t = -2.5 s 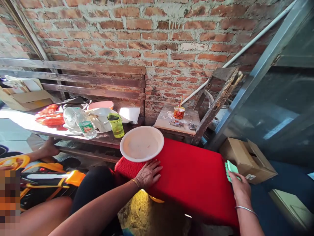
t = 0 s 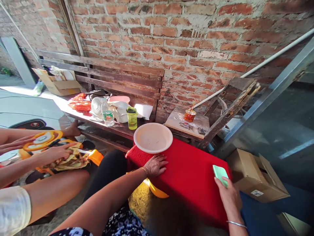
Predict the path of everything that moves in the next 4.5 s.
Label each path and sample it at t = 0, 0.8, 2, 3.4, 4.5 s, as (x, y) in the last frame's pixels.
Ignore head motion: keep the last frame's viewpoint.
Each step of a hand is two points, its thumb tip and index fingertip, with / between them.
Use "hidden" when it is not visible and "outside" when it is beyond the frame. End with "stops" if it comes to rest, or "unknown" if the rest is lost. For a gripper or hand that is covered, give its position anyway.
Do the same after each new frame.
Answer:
mint green scrub brush: hidden (243, 192) (180, 174) (235, 194) (186, 165)

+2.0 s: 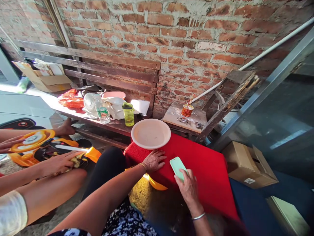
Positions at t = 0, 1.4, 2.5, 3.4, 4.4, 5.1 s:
mint green scrub brush: (179, 168) (230, 183) (184, 159) (181, 155) (178, 154) (216, 164)
right hand: (178, 174)/(180, 170) (223, 182)/(229, 186) (181, 163)/(184, 162) (179, 160)/(181, 157) (177, 159)/(179, 156) (210, 163)/(214, 167)

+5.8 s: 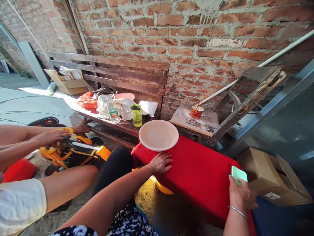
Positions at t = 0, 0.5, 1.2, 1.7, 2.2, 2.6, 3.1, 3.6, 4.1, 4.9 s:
mint green scrub brush: (239, 175) (191, 156) (237, 173) (189, 156) (239, 177) (181, 158) (244, 185) (179, 164) (244, 191) (218, 179)
left hand: (171, 167)/(173, 161) (171, 167)/(173, 161) (171, 167)/(173, 161) (170, 167)/(173, 161) (171, 167)/(173, 161) (171, 166)/(173, 161) (172, 167)/(174, 161) (167, 162)/(170, 159) stops
right hand: (230, 172)/(236, 178) (189, 161)/(192, 159) (228, 172)/(233, 176) (187, 162)/(190, 161) (231, 175)/(236, 180) (179, 163)/(182, 161) (234, 182)/(241, 188) (178, 169)/(181, 167) (235, 188)/(241, 194) (214, 182)/(219, 184)

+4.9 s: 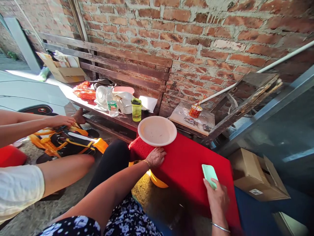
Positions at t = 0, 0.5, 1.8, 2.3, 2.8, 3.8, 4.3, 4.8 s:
mint green scrub brush: (210, 175) (190, 169) (186, 164) (194, 167) (202, 168) (200, 155) (205, 153) (232, 179)
right hand: (207, 177)/(210, 179) (187, 173)/(190, 172) (184, 168)/(186, 168) (191, 170)/(194, 170) (197, 169)/(200, 171) (197, 156)/(200, 159) (202, 155)/(204, 157) (225, 178)/(228, 183)

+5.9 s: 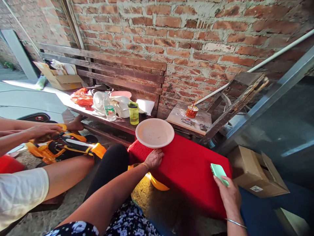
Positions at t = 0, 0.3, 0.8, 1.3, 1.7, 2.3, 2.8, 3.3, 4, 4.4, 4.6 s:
mint green scrub brush: (192, 170) (182, 167) (221, 186) (195, 181) (215, 187) (202, 176) (186, 168) (174, 165) (174, 166) (216, 178) (213, 175)

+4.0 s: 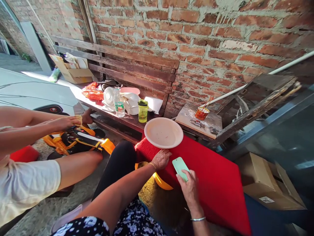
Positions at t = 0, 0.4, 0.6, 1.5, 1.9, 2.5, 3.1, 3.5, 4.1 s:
mint green scrub brush: (181, 168) (225, 184) (222, 181) (226, 185) (211, 180) (186, 162) (211, 165) (202, 158) (194, 152)
right hand: (179, 174)/(182, 171) (218, 183)/(223, 187) (216, 181)/(221, 184) (221, 184)/(224, 187) (206, 184)/(210, 183) (184, 165)/(186, 164) (208, 164)/(211, 168) (199, 159)/(202, 162) (191, 153)/(193, 156)

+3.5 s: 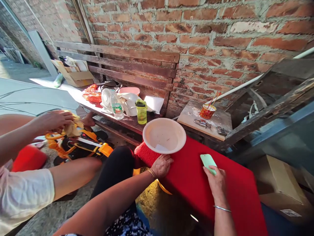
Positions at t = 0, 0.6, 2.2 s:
mint green scrub brush: (209, 163) (199, 156) (255, 186)
right hand: (206, 165)/(208, 168) (196, 158)/(199, 160) (254, 184)/(252, 187)

